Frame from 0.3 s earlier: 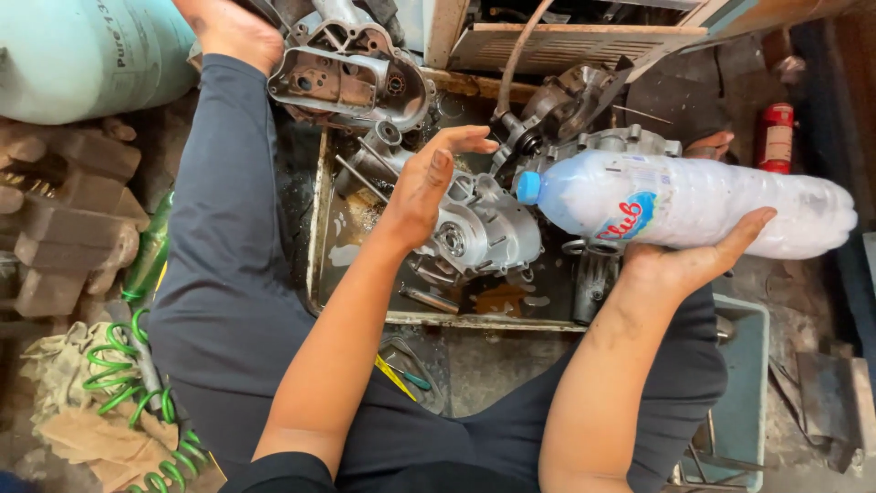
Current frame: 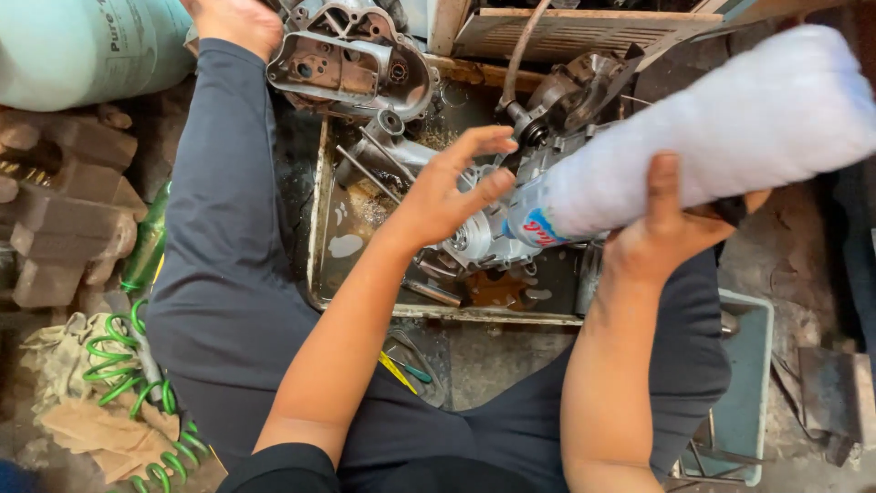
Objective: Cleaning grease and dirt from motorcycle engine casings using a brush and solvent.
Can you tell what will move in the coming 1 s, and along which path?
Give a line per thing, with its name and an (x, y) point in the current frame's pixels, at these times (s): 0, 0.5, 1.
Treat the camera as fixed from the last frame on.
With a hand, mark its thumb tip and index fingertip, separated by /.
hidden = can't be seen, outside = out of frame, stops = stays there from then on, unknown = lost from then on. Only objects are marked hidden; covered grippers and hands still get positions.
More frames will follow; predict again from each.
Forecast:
large plastic bottle with blue cap: (677, 148) (645, 126) (667, 185)
left hand: (503, 179)/(511, 132) (511, 251)/(511, 155) (521, 216)/(517, 170)
right hand: (664, 159)/(750, 151) (598, 128)/(704, 116) (762, 180)/(755, 138)

